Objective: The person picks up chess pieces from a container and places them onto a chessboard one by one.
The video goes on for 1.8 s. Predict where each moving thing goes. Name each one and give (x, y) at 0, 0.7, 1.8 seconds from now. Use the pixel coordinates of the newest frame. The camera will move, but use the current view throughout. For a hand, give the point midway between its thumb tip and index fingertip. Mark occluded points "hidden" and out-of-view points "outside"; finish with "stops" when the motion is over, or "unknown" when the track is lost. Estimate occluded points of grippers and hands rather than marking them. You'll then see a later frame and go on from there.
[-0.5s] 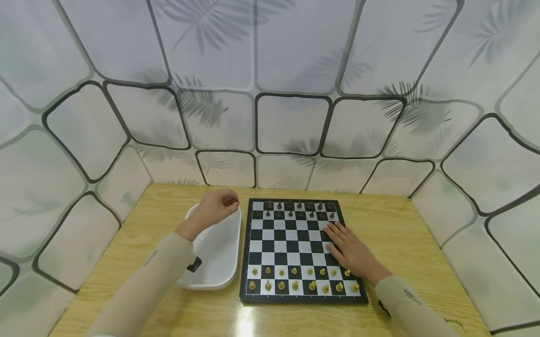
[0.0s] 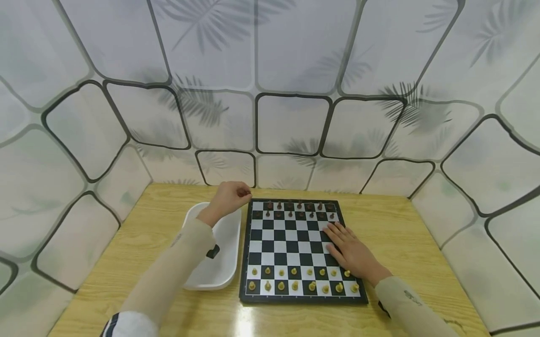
black chess piece: (251, 196) (258, 202) (258, 205)
left hand: (251, 195) (259, 200) (259, 205)

